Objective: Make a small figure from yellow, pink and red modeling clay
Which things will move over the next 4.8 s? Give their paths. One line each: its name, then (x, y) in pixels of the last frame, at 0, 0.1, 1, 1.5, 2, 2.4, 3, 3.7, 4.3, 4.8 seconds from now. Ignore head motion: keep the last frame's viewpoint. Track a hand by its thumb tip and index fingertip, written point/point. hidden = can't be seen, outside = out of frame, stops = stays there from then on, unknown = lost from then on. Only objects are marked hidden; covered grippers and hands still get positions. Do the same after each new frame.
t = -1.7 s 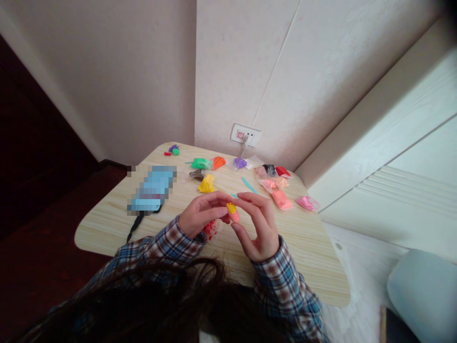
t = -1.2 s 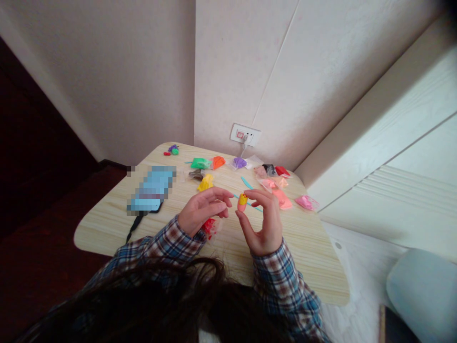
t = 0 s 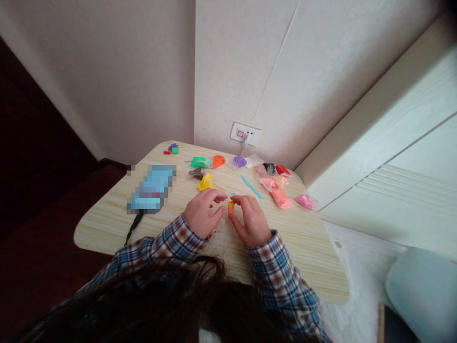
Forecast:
small yellow and pink clay figure: (231, 207) (231, 208) (231, 214) (231, 212) (231, 213) stops
left hand: (221, 207)/(227, 200) (220, 210)/(227, 202) (217, 208)/(223, 209) (220, 212)/(222, 212) (221, 211)/(221, 212) (227, 207)/(228, 209) (234, 206)/(233, 209) stops
right hand: (230, 213)/(230, 201) (231, 213)/(229, 203) (231, 214)/(231, 211) (231, 213)/(231, 206) (230, 215)/(230, 205) (234, 209)/(233, 202) (237, 208)/(236, 209) (234, 209)/(235, 211) (237, 207)/(237, 213) (239, 208)/(239, 212)

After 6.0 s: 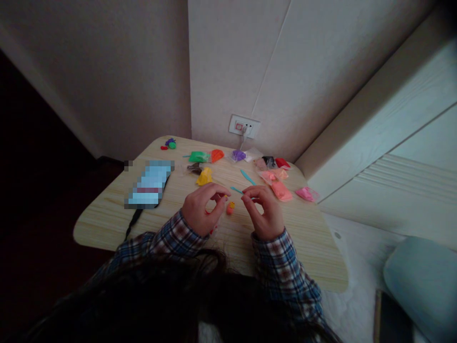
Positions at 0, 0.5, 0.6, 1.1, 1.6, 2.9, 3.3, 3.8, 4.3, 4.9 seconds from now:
left hand: (225, 198)/(230, 197) (223, 197)/(228, 196) (223, 197)/(228, 196) (224, 197)/(229, 197) (224, 198)/(229, 197) (232, 206)/(232, 206) (235, 211)/(231, 210) (237, 211)/(231, 210) (233, 210)/(231, 210) (230, 208)/(231, 209)
right hand: (244, 198)/(244, 201) (241, 204)/(242, 206) (241, 204)/(241, 208) (242, 211)/(237, 209) (243, 206)/(240, 208) (239, 205)/(237, 205) (235, 209)/(234, 209) (233, 209)/(234, 210) (235, 208)/(236, 211) (245, 202)/(243, 203)

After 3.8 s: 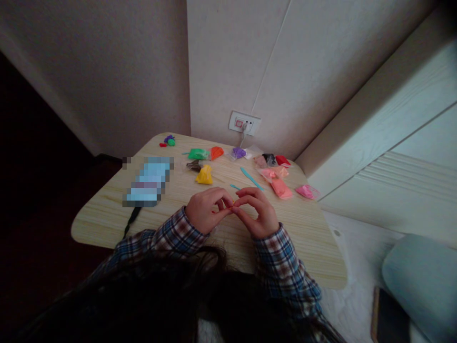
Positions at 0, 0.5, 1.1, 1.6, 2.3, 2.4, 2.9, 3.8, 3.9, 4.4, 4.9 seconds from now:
left hand: (236, 209)/(231, 208) (233, 208)/(230, 208) (230, 206)/(231, 206) (229, 204)/(230, 205) (227, 204)/(230, 206) (228, 205)/(230, 206) (227, 205)/(229, 206) (228, 205)/(230, 206) (228, 206)/(230, 206) (233, 212)/(230, 212) (231, 213)/(227, 213)
right hand: (233, 207)/(234, 208) (235, 206)/(235, 208) (244, 199)/(243, 200) (247, 200)/(245, 201) (245, 206)/(243, 207) (245, 205)/(243, 208) (245, 211)/(242, 211) (249, 205)/(244, 205) (247, 203)/(244, 204) (235, 210)/(235, 210) (233, 211)/(234, 212)

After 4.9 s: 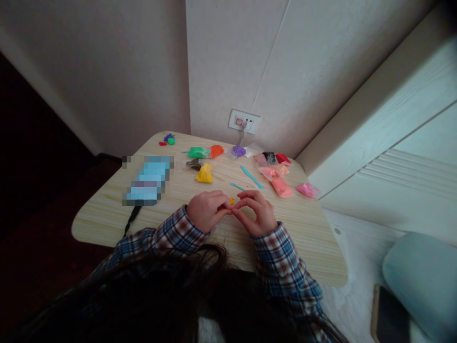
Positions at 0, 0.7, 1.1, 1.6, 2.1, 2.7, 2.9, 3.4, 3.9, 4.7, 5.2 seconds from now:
right hand: (232, 210)/(234, 210) (234, 211)/(234, 211) (236, 209)/(234, 209) (240, 204)/(241, 206) (245, 202)/(244, 204) (246, 203)/(246, 204) (247, 202)/(247, 206) (249, 207)/(246, 206) (249, 204)/(247, 206) (235, 211)/(234, 209) (235, 211)/(234, 210)

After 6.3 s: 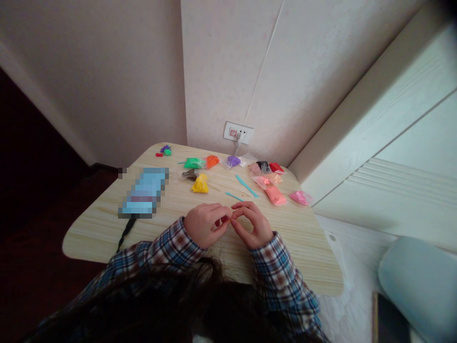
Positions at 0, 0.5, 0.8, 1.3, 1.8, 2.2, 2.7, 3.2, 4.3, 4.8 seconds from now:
right hand: (232, 221)/(232, 221) (233, 220)/(231, 220) (238, 216)/(233, 217) (237, 215)/(238, 216) (237, 216)/(237, 217) (238, 215)/(238, 217) (242, 212)/(237, 218) (243, 212)/(239, 221) (246, 217)/(243, 216) (247, 215)/(244, 215)

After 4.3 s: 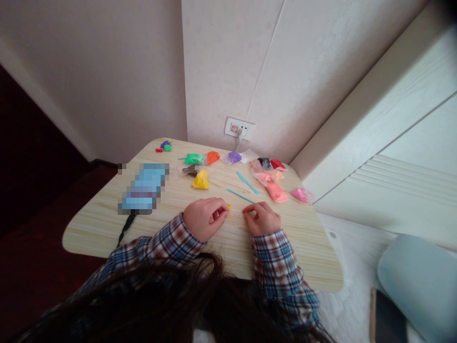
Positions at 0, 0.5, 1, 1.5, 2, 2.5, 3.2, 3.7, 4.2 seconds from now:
left hand: (224, 213)/(227, 215) (224, 213)/(228, 215) (227, 214)/(228, 215) (230, 220)/(229, 220) (229, 220)/(228, 219) (230, 221)/(227, 220) (230, 218)/(228, 220) (228, 216)/(229, 218) (227, 216)/(228, 217)
right hand: (247, 214)/(244, 212) (248, 212)/(244, 212) (242, 208)/(238, 212) (229, 217)/(231, 220) (229, 217)/(231, 219) (230, 218)/(230, 219) (232, 216)/(232, 219) (233, 216)/(232, 217) (242, 210)/(240, 212)

